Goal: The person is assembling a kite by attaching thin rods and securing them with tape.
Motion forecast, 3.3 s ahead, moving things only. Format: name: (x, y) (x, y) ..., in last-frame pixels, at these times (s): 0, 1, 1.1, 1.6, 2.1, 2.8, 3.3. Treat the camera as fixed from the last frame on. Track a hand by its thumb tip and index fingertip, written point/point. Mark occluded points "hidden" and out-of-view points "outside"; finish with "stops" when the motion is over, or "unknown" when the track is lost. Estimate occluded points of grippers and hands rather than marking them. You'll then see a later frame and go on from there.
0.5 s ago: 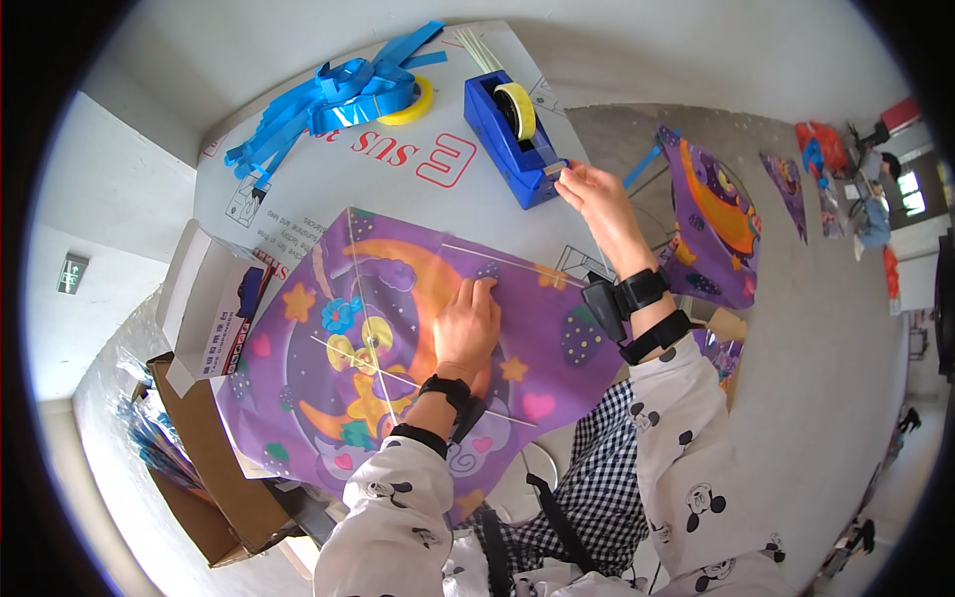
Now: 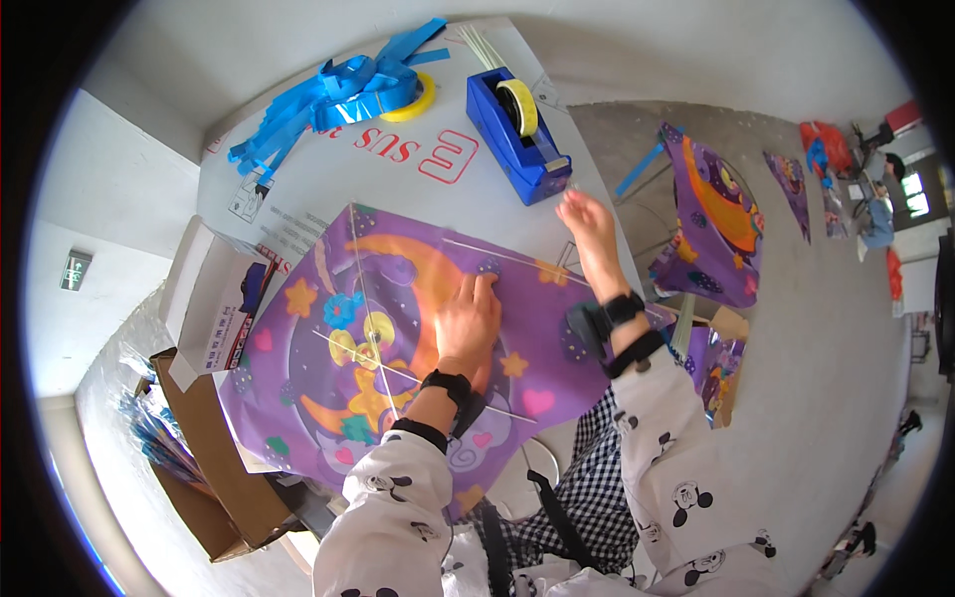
strip of clear tape: (571, 190) (573, 240) (559, 251) (531, 264) (528, 265) stops
left hand: (492, 294)/(492, 282) (528, 283)/(524, 289) (525, 274)/(523, 284) (516, 274)/(516, 284) stops
right hand: (563, 204)/(564, 195) (596, 225)/(587, 217) (577, 235)/(570, 234) (542, 247)/(541, 251) (542, 249)/(539, 250) (529, 253)/(534, 247) (526, 253)/(534, 246)

